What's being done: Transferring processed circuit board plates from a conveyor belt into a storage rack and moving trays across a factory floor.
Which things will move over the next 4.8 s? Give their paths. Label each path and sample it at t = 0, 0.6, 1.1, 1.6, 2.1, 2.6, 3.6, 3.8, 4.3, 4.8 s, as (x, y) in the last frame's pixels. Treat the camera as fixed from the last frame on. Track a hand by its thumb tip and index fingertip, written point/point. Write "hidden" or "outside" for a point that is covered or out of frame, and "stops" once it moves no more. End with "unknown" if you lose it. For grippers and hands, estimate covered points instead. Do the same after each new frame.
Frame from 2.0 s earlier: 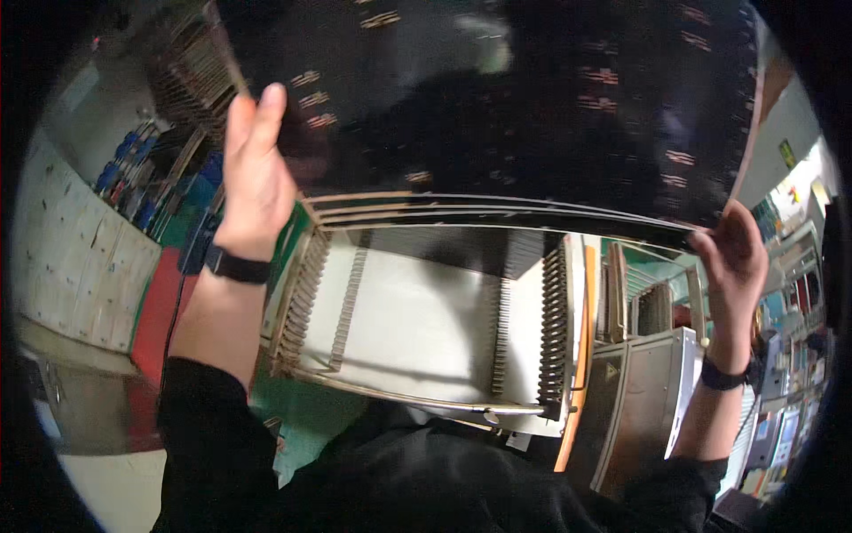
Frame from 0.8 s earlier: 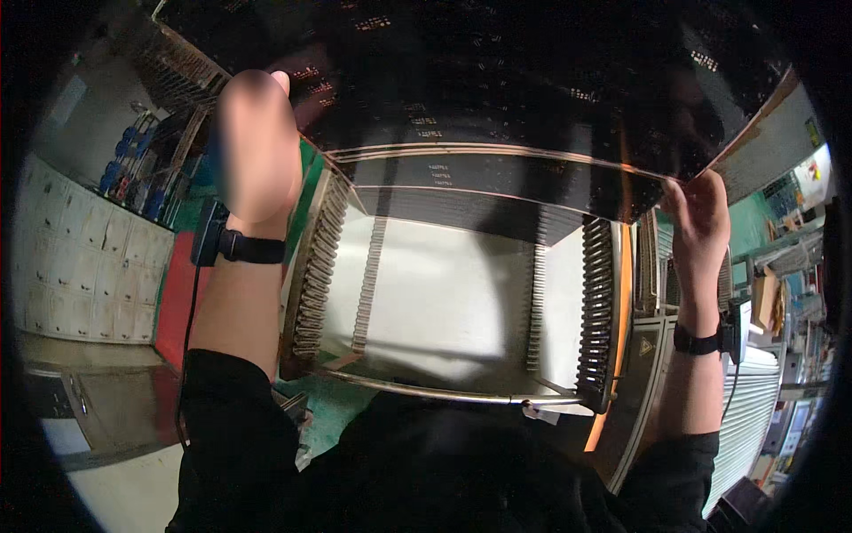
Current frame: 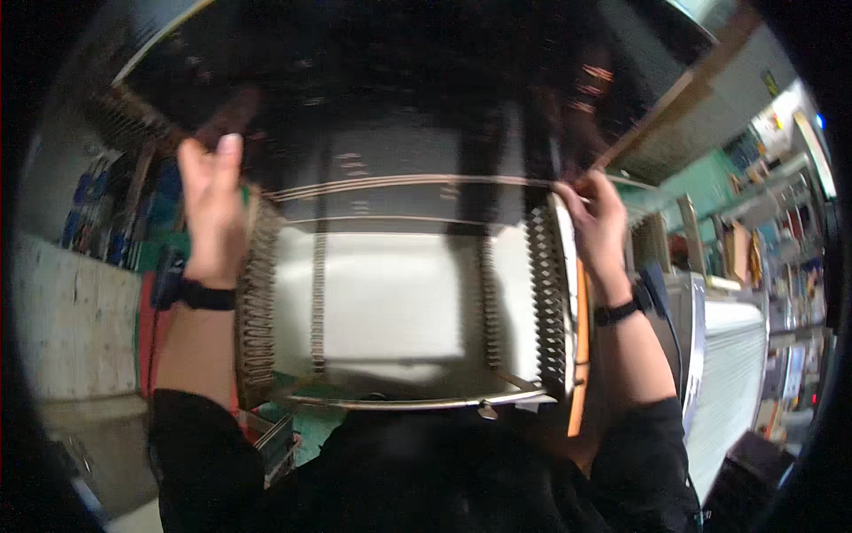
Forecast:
stack of glossy black circuit boards: (413, 67) (387, 82) (409, 78) (397, 100) (413, 90) (400, 108) (392, 113) (401, 123) (395, 161) (414, 177)
left hand: (218, 142)/(217, 140) (213, 159)/(215, 164) (207, 155)/(212, 152) (216, 171)/(221, 157) (213, 169)/(219, 160) (216, 180)/(226, 165) (210, 192)/(220, 166) (213, 198)/(219, 178) (210, 203)/(214, 173) (201, 213)/(215, 171)
right hand: (560, 184)/(577, 182) (552, 191)/(567, 184) (583, 196)/(598, 186) (549, 205)/(566, 199) (582, 215)/(595, 214) (549, 216)/(565, 214) (558, 221)/(570, 215) (561, 225)/(570, 218) (581, 233)/(582, 228) (588, 217)/(593, 202)

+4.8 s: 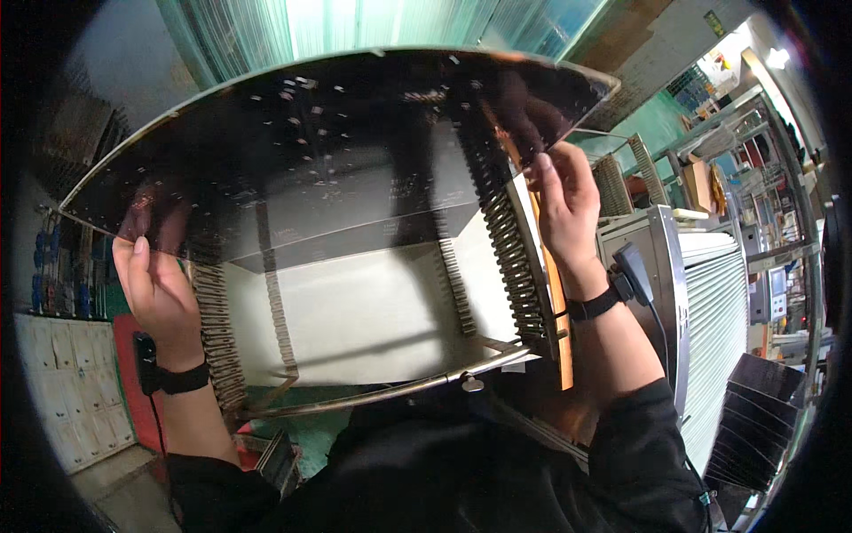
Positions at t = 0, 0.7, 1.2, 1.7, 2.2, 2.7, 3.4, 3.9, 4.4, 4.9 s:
stack of glossy black circuit boards: (346, 153) (371, 183) (371, 183) (371, 183) (371, 183) (371, 183) (371, 183) (371, 183) (371, 183) hidden
stack of black circuit boards with dotted lines: (755, 420) (755, 420) (755, 420) (755, 420) (756, 406) (759, 391) (767, 433) (796, 385) (714, 174) (573, 54)
left hand: (137, 237)/(144, 192) (163, 315)/(152, 273) (433, 376)/(428, 344) (392, 351)/(394, 329) (435, 357)/(409, 338) (424, 349)/(400, 336) (403, 353)/(385, 332) (461, 343)/(466, 317) (551, 201)/(540, 145) (262, 139)/(273, 109)
right hand: (536, 160)/(538, 144) (558, 229)/(560, 206) (616, 236)/(629, 204) unknown

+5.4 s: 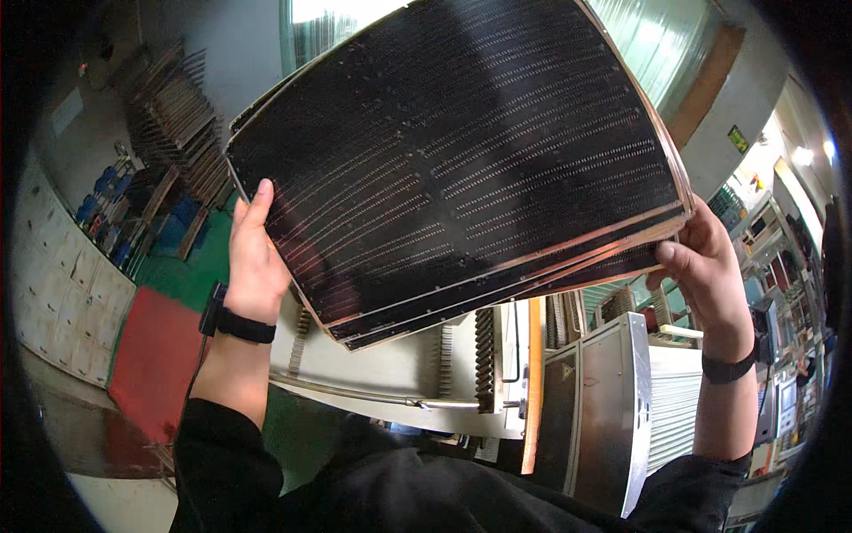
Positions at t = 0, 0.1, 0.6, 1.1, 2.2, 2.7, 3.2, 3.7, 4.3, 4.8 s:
stack of black circuit boards with dotted lines: (459, 160) (454, 158) (413, 155) (391, 155) (389, 183) (380, 180) (376, 175) (380, 177) (373, 181) (386, 192)
left hand: (268, 180)/(273, 173) (255, 177)/(261, 170) (222, 151)/(226, 132) (211, 182)/(208, 160) (202, 184)/(210, 167) (183, 169)/(198, 155) (190, 181)/(202, 161) (200, 190)/(210, 169) (190, 194)/(201, 175) (208, 199)/(215, 181)
right hand: (665, 239)/(653, 192) (651, 245)/(645, 196) (602, 258)/(612, 219) (554, 253)/(569, 216) (516, 276)/(526, 264) (560, 272)/(565, 248) (565, 264)/(579, 230) (562, 264)/(578, 227) (511, 268)/(524, 256) (511, 285)/(524, 260)

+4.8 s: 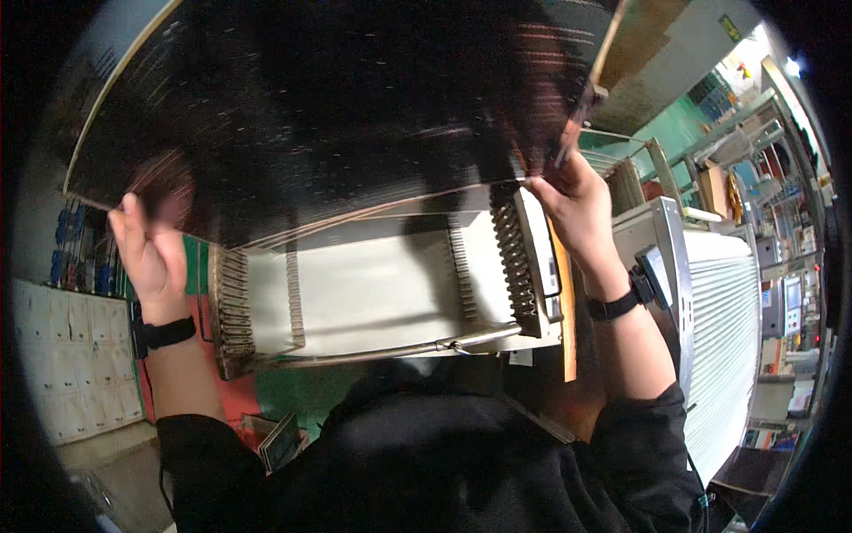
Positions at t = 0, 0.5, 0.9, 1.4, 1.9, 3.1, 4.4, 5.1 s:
stack of black circuit boards with dotted lines: (346, 93) (282, 87) (289, 84) (322, 90) (329, 93) (307, 103) (296, 107) (345, 109)
left hand: (128, 196)/(131, 168) (84, 194)/(91, 185) (109, 200)/(111, 175) (103, 210)/(111, 188) (111, 197)/(114, 182) (99, 209)/(103, 190) (87, 208)/(82, 181) (87, 213)/(96, 180)
right hand: (533, 176)/(543, 144) (592, 166)/(596, 131) (589, 156)/(595, 113) (551, 157)/(562, 127) (556, 174)/(566, 157) (554, 171)/(562, 148) (575, 193)/(589, 157) (545, 214)/(559, 206)

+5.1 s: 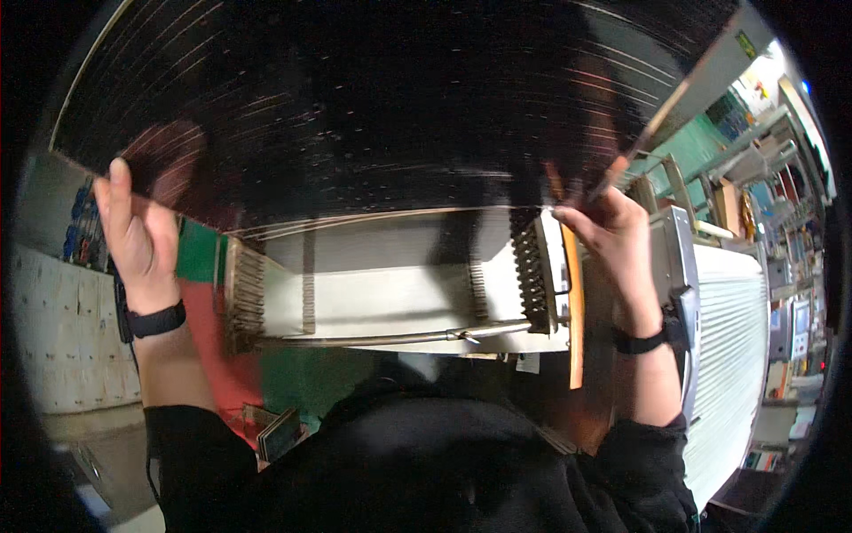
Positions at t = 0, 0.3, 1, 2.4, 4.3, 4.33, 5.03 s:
stack of black circuit boards with dotted lines: (379, 93) (363, 99) (334, 108) (355, 115) (365, 125) (363, 120) (368, 143)
left hand: (114, 171)/(127, 142) (99, 173)/(112, 148) (121, 185)/(124, 159) (120, 184)/(124, 183) (127, 220)/(136, 191) (129, 219)/(138, 193) (147, 224)/(152, 191)
right hand: (561, 212)/(576, 206) (592, 217)/(600, 211) (599, 220)/(601, 188) (570, 216)/(590, 194) (544, 236)/(560, 223) (548, 236)/(565, 225) (565, 246)/(574, 237)

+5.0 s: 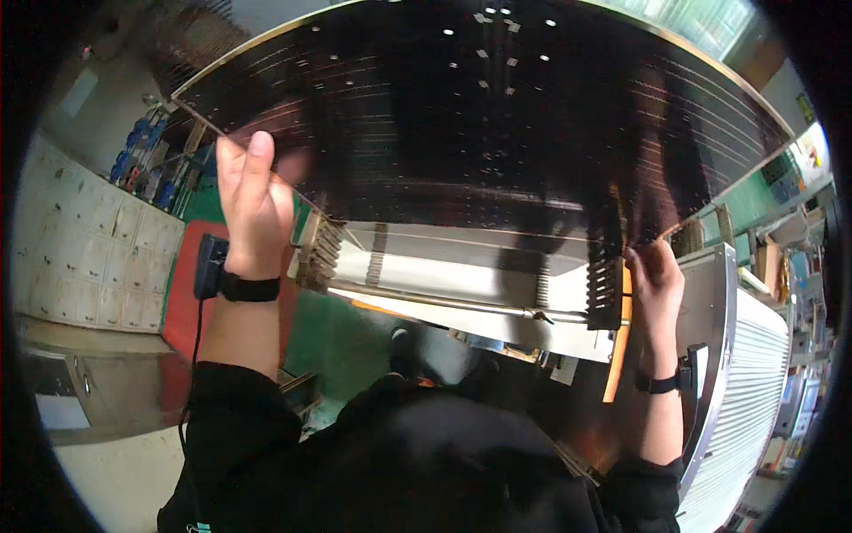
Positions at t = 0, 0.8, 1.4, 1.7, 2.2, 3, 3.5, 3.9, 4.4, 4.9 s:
stack of glossy black circuit boards: hidden (483, 131) (483, 131) (473, 110) (474, 99) (504, 113) (508, 123) (515, 127) stops
stack of black circuit boards with dotted lines: (479, 120) (485, 203) (471, 212) (469, 191) (467, 172) (493, 180) (498, 188) (500, 180) stops
slotted metal rack: (463, 213) (463, 213) (463, 217) (458, 201) (462, 183) (482, 196) (487, 202) stops
left hand: (251, 133)/(261, 105) (261, 181)/(267, 146) (523, 330)/(525, 301) (524, 297)/(517, 279) (514, 278)/(512, 262) (509, 275)/(506, 264) (515, 278)/(513, 261) (554, 283)/(567, 246) (580, 269)/(583, 242) (582, 266)/(582, 241)
right hand: (632, 253)/(641, 246) (618, 263)/(623, 258) (638, 242)/(629, 222) (633, 213)/(625, 198) (539, 282)/(542, 263) (532, 269)/(542, 255) (561, 306)/(580, 263) (720, 355)/(726, 338) (729, 375)/(739, 360) (730, 377)/(741, 361)

